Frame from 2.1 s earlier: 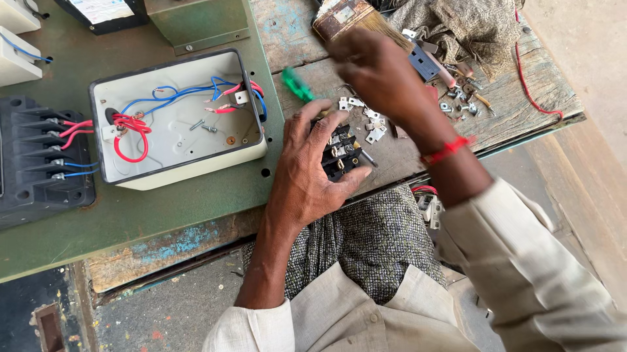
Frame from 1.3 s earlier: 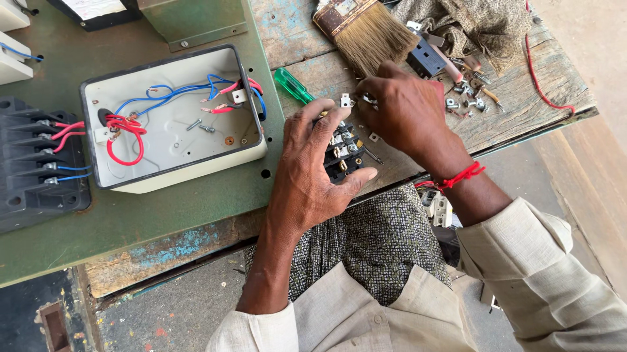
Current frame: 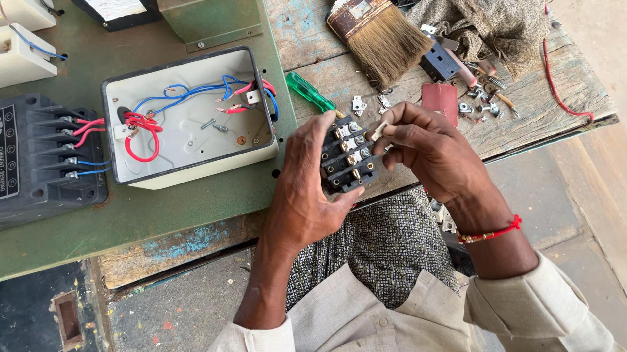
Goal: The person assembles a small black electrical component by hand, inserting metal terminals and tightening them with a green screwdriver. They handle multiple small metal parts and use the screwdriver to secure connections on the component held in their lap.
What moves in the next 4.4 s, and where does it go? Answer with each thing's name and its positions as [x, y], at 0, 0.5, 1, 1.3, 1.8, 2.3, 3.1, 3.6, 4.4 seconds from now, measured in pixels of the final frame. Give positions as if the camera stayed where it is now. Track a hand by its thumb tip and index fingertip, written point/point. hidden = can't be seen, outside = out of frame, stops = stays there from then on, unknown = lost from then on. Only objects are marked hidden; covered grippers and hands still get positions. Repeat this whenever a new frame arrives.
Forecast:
black electrical contactor block: [346, 154] [352, 162] [355, 163] [356, 163] [356, 161] [357, 160] [357, 157] [354, 160] [366, 157]
flat metal terminal plate: [379, 131] [384, 135] [386, 131] [388, 132] [391, 137] [385, 148] [376, 161] [372, 173] [369, 180]
left hand: [362, 189]/[327, 109] [368, 196]/[329, 126] [381, 203]/[321, 127] [386, 202]/[317, 129] [374, 191]/[337, 116] [377, 187]/[337, 113] [377, 187]/[340, 112] [372, 190]/[339, 113] [376, 192]/[328, 123]
right hand: [391, 126]/[386, 125] [398, 132]/[390, 130] [399, 130]/[391, 129] [401, 131]/[394, 130] [401, 134]/[399, 128] [399, 146]/[388, 137] [386, 158]/[384, 152] [397, 180]/[391, 129] [358, 194]/[399, 131]

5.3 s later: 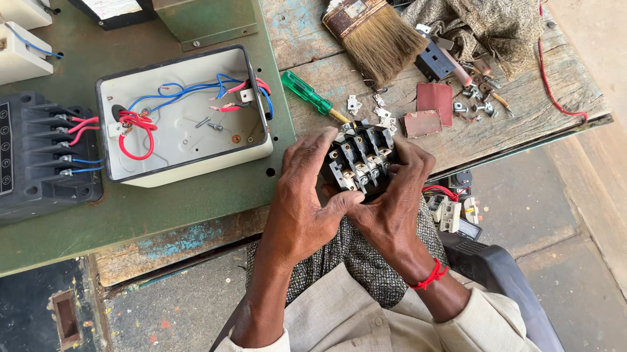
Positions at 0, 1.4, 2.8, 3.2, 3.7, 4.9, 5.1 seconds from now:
black electrical contactor block: [361, 159] [367, 168] [359, 164] [348, 161] stops
flat metal terminal plate: [349, 181] hidden [359, 188] [362, 178] [365, 163] stops
left hand: [359, 194]/[328, 129] [371, 209]/[325, 127] [373, 211]/[339, 126] [355, 202]/[339, 111] [363, 188]/[321, 110] [356, 188]/[324, 112] [366, 192]/[318, 112]
right hand: [336, 191]/[398, 139] [338, 201]/[407, 153] [348, 206]/[374, 127] [369, 200]/[359, 116] [405, 123]/[400, 114] [387, 118]/[394, 123] [381, 137]/[387, 141]

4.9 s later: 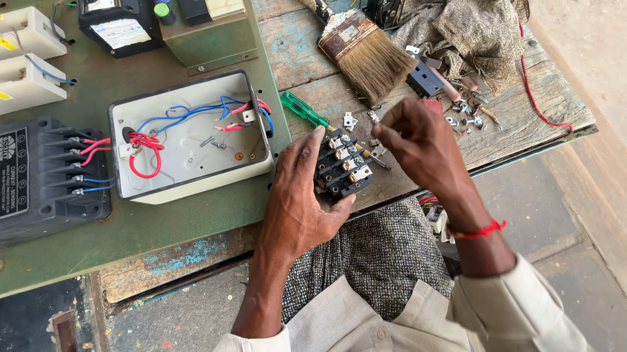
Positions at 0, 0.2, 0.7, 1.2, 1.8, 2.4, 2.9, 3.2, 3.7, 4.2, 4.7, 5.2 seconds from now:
black electrical contactor block: [342, 165] [340, 168] [346, 171] [355, 171] [356, 174] [348, 174] [343, 175] [343, 176] [343, 176] [344, 177] [335, 176] [332, 175]
flat metal terminal plate: hidden [372, 142] [377, 146] [378, 124] [368, 176] [365, 170] [358, 162] [354, 165] [354, 167] [354, 169] [346, 166] [346, 164]
left hand: [351, 197]/[316, 124] [360, 200]/[311, 125] [336, 204]/[344, 129] [375, 193]/[334, 141] [357, 214]/[336, 131] [362, 206]/[332, 135] [377, 206]/[326, 138] [377, 206]/[325, 139] [378, 207]/[326, 138] [365, 213]/[322, 134] [357, 214]/[316, 137] [333, 217]/[292, 139]
right hand: [377, 129]/[385, 133] [372, 146]/[379, 150] [380, 152]/[380, 157] [385, 130]/[384, 134] [379, 180]/[399, 139] [371, 169]/[401, 111] [360, 159]/[367, 94] [359, 161]/[364, 101] [360, 162]/[358, 111] [382, 161]/[379, 140] [415, 135]/[410, 127] [367, 202]/[360, 136]

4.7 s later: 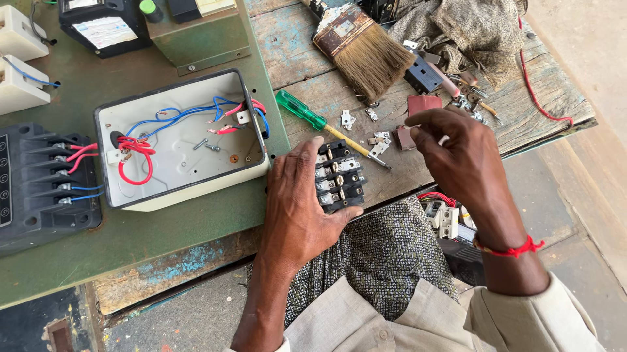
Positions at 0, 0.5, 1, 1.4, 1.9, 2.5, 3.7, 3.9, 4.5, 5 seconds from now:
black electrical contactor block: [337, 176] [334, 175] [338, 180] [345, 176] [347, 175] [353, 162] [359, 160] [357, 158] [347, 151] [347, 151]
flat metal terminal plate: [348, 165] [349, 164] [353, 172] [361, 180] [356, 182] [353, 176] hidden hidden hidden hidden
small terminal screw with washer: hidden hidden hidden hidden hidden hidden [463, 100] [429, 138] [400, 168] [400, 172]
left hand: [359, 214]/[318, 137] [335, 217]/[293, 139] [325, 215]/[300, 143] [351, 209]/[311, 160] [363, 195]/[312, 151] [383, 173]/[320, 123] [379, 184]/[350, 116] [408, 169]/[405, 134] [400, 173]/[407, 151] [406, 179]/[407, 160]
right hand: [417, 133]/[412, 126] [370, 202]/[362, 135] [340, 216]/[343, 136] [324, 205]/[375, 147] [332, 209]/[377, 151] [424, 152]/[424, 132] [470, 114]/[468, 102] [440, 141]/[434, 134] [413, 168]/[398, 156] [414, 170]/[392, 162]

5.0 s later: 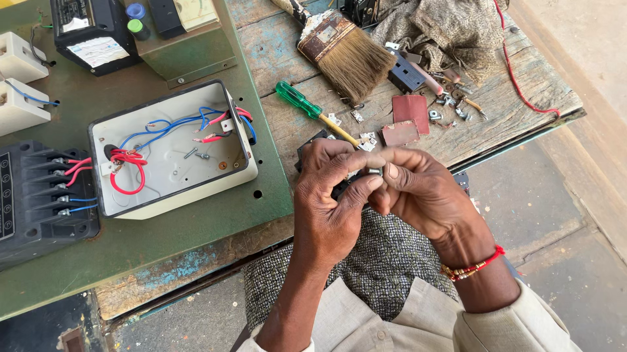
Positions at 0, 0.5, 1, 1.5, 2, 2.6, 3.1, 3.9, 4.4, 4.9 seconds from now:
black electrical contactor block: [321, 154] [331, 171] [329, 170] [329, 170] [325, 169] [326, 167] [326, 168] [326, 168] [330, 166] [335, 168]
green-handled screwdriver: [315, 111] [315, 111] [315, 111] [315, 111] [315, 111] [315, 111] [315, 111] [315, 111] [357, 55] [438, 70]
small terminal screw with washer: [375, 171] [367, 138] [361, 157] [354, 166] [347, 171] [350, 167] [349, 169] [349, 166] [353, 168] hidden
left hand: [379, 177]/[379, 160] [354, 193]/[313, 132] [353, 194]/[316, 129] [353, 194]/[322, 132] [348, 195]/[319, 133] [350, 193]/[320, 131] [349, 192]/[320, 132] [350, 192]/[319, 133] [357, 194]/[342, 141] [359, 191]/[357, 157]
right hand: [390, 169]/[369, 163] [385, 126]/[381, 136] [375, 155]/[371, 162] [360, 163]/[369, 171] [351, 167]/[358, 170] [358, 165]/[363, 164] [356, 168]/[360, 162] [336, 124]/[340, 123] [377, 100]/[376, 108] [385, 121]/[402, 92]

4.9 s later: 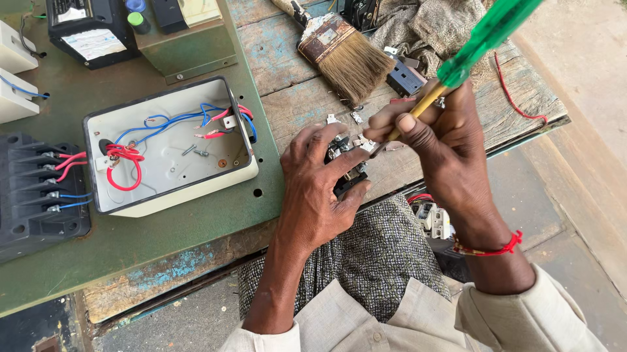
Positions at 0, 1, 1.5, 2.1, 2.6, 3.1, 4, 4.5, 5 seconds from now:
black electrical contactor block: [346, 166] [347, 166] [349, 166] [353, 170] [360, 170] [359, 166] [360, 165] [363, 164] [365, 162]
green-handled screwdriver: [455, 71] [426, 103] [412, 98] [435, 110] [417, 110] [417, 104] [415, 107] [433, 113] [452, 112]
left hand: [367, 189]/[367, 156] [369, 190]/[367, 156] [367, 189]/[366, 157] [373, 168]/[378, 146] [381, 161]/[381, 148] [382, 161]/[384, 142] [386, 158]/[380, 140] [393, 171]/[385, 149] [393, 171]/[384, 148]
right hand: [401, 119]/[418, 91] [369, 153]/[375, 128] [368, 146]/[377, 125] [379, 151]/[385, 138] [387, 153]/[386, 133] [374, 143]/[390, 126] [375, 157]/[388, 137] [403, 137]/[409, 111] [401, 127]/[437, 70]

